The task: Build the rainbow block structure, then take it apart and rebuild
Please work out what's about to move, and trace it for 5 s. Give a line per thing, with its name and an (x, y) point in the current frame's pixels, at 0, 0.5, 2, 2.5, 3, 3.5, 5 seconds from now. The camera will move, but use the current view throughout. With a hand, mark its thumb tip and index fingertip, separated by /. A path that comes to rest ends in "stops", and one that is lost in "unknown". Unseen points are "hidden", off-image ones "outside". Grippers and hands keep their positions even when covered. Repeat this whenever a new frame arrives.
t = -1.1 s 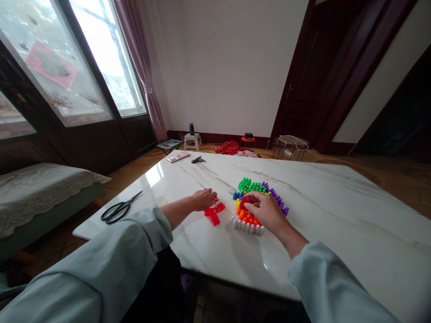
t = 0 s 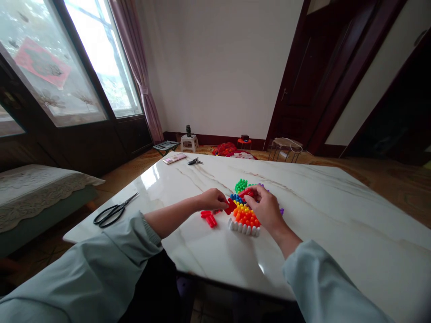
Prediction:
red building block: (245, 193) (225, 209) (227, 216) stops
red building block: (230, 206) (216, 196) (213, 195) (220, 196) (222, 195) (240, 189) (228, 197)
red building block: (205, 214) (205, 214) (205, 214) (205, 214) (205, 214) (205, 214) (219, 199)
left hand: (227, 208)/(225, 210) (212, 198)/(212, 199) (214, 191)/(216, 194) (222, 196)/(225, 193) (225, 190)/(226, 200) (206, 208)/(214, 205) (228, 184)/(230, 201)
right hand: (245, 196)/(244, 192) (229, 209)/(224, 203) (222, 200)/(220, 192) (223, 201)/(219, 193) (221, 196)/(219, 196) (241, 187)/(240, 187) (233, 196)/(232, 190)

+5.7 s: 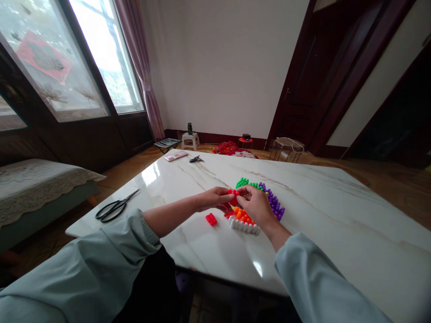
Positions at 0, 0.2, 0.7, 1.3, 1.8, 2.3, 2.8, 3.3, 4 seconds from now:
red building block: (228, 214) (228, 214) (228, 214) (228, 214) (228, 214) (228, 214) (228, 214) (221, 204) (220, 203)
red building block: (234, 196) (240, 198) (252, 198) (250, 197) (251, 198) (240, 225) (225, 209) stops
red building block: (224, 206) (224, 206) (224, 206) (224, 206) (224, 206) (224, 206) (222, 204) (213, 208) (213, 208)
red building block: (230, 195) (234, 198) (234, 198) (236, 197) (233, 197) (213, 206) (204, 205) (203, 207) hidden
left hand: (238, 196)/(238, 202) (240, 196)/(238, 204) (242, 200)/(235, 204) (242, 200)/(239, 205) (240, 201)/(235, 204) (216, 211)/(216, 210) (211, 205)/(208, 203) (206, 203)/(205, 200) (210, 226)/(213, 219)
right hand: (237, 196)/(236, 194) (240, 198)/(240, 196) (250, 197)/(250, 193) (247, 196)/(249, 194) (248, 198)/(250, 195) (241, 226)/(238, 224) (227, 204)/(225, 203) (227, 205)/(222, 203) (229, 213)/(225, 213)

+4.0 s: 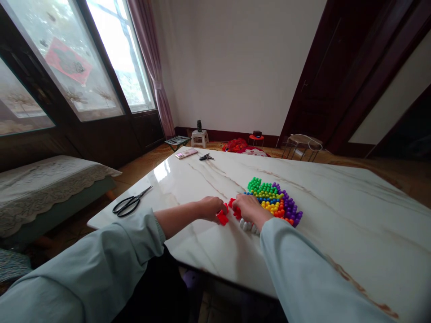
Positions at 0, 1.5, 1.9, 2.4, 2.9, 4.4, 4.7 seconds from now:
red building block: (232, 204) (242, 192) (240, 193) (256, 193) (292, 217) (282, 231) (282, 234)
red building block: (222, 218) (231, 191) (229, 195) (228, 194) (228, 196) (232, 197) (240, 200)
left hand: (220, 226)/(224, 219) (247, 187)/(241, 195) (231, 172)/(242, 194) (238, 183)/(238, 186) (236, 194)/(235, 189) (240, 192)/(241, 189) (244, 183)/(248, 190)
right hand: (241, 213)/(236, 213) (239, 193)/(239, 190) (239, 195)/(239, 191) (256, 191)/(257, 190) (296, 217)/(293, 212) (287, 222)/(283, 219) (256, 205)/(252, 195)

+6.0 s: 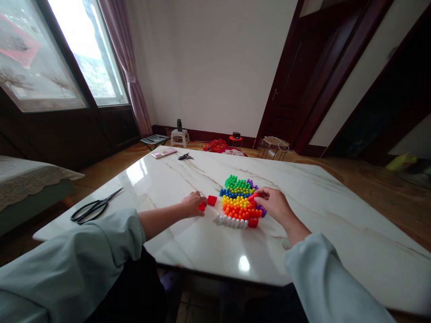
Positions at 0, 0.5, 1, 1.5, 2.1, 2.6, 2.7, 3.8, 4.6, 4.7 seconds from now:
red building block: (202, 206) (202, 206) (203, 205) (202, 204) (206, 193) (206, 199) (207, 199) (240, 190) (263, 215) (261, 221)
red building block: hidden hidden hidden hidden (202, 199) (200, 203) (201, 203) (221, 207) (221, 202) (220, 202)
red building block: (253, 196) (257, 230) (255, 228) (257, 217) (255, 225) stops
left hand: (203, 215)/(206, 207) (201, 210)/(205, 208) (200, 211)/(205, 208) (201, 210)/(205, 207) (209, 188)/(208, 189) (211, 197)/(211, 193) (212, 199)/(213, 194) (233, 198)/(234, 200) (226, 194)/(226, 196) (226, 197)/(226, 196)
right hand: (255, 199)/(253, 195) (262, 231)/(259, 228) (262, 230)/(257, 230) (264, 218)/(259, 216) (260, 224)/(256, 221) (259, 224)/(253, 223) (259, 224)/(252, 223) (240, 194)/(242, 194) (269, 216)/(261, 215) (268, 218)/(260, 218)

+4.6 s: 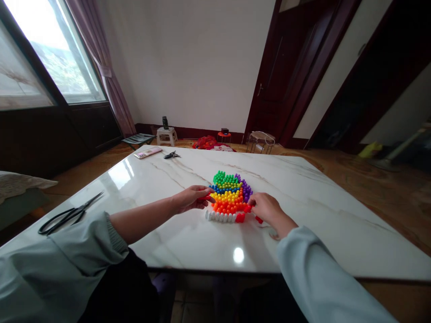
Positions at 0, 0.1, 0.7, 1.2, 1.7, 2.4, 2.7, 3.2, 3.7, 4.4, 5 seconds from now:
red building block: (249, 207) (247, 214) (247, 216) (243, 218) stops
red building block: (208, 198) (207, 198) (207, 196) (211, 196) (218, 183) (237, 176) (236, 178) (238, 178) (234, 180) (217, 194) (216, 193)
left hand: (213, 190)/(214, 192) (214, 194)/(214, 193) (208, 199)/(212, 192) (215, 201)/(217, 188) (217, 187)/(217, 175) (198, 205)/(209, 201) (196, 206)/(204, 204) (192, 203)/(199, 199) (199, 201)/(199, 197) (211, 201)/(210, 198) (212, 197)/(218, 191)
right hand: (256, 208)/(249, 208) (256, 210)/(248, 211) (255, 216)/(248, 215) (217, 199)/(217, 192) (215, 182)/(219, 184) (235, 177)/(237, 174) (235, 177)/(237, 175) (237, 176)/(239, 175) (234, 178)/(236, 177) (217, 193)/(216, 190) (217, 191)/(220, 189)

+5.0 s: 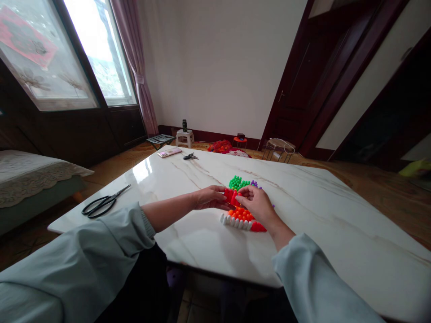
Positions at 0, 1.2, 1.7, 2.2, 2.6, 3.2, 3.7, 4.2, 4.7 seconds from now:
red building block: hidden hidden (277, 229) (275, 227) (276, 224) (272, 214) (247, 200) (227, 199) (222, 200)
red building block: (228, 195) (231, 192) (224, 193) (225, 196) (226, 197) (226, 197) (225, 199) (213, 196) (209, 200)
red building block: (234, 197) (236, 192) (227, 192) (228, 194) (228, 195) (229, 195) (229, 197) (217, 197) (214, 199)
left hand: (230, 201)/(236, 196) (236, 197)/(236, 195) (225, 192)/(231, 192) (224, 195)/(230, 194) (225, 196)/(230, 195) (226, 198)/(232, 195) (230, 200)/(232, 198) (218, 195)/(215, 195) (213, 197)/(210, 198)
right hand: (235, 196)/(238, 194) (235, 198)/(232, 188) (278, 227)/(275, 218) (281, 227)/(276, 224) (280, 223)/(274, 222) (279, 216)/(272, 213) (251, 199)/(248, 193) (231, 198)/(226, 195) (220, 204)/(222, 202)

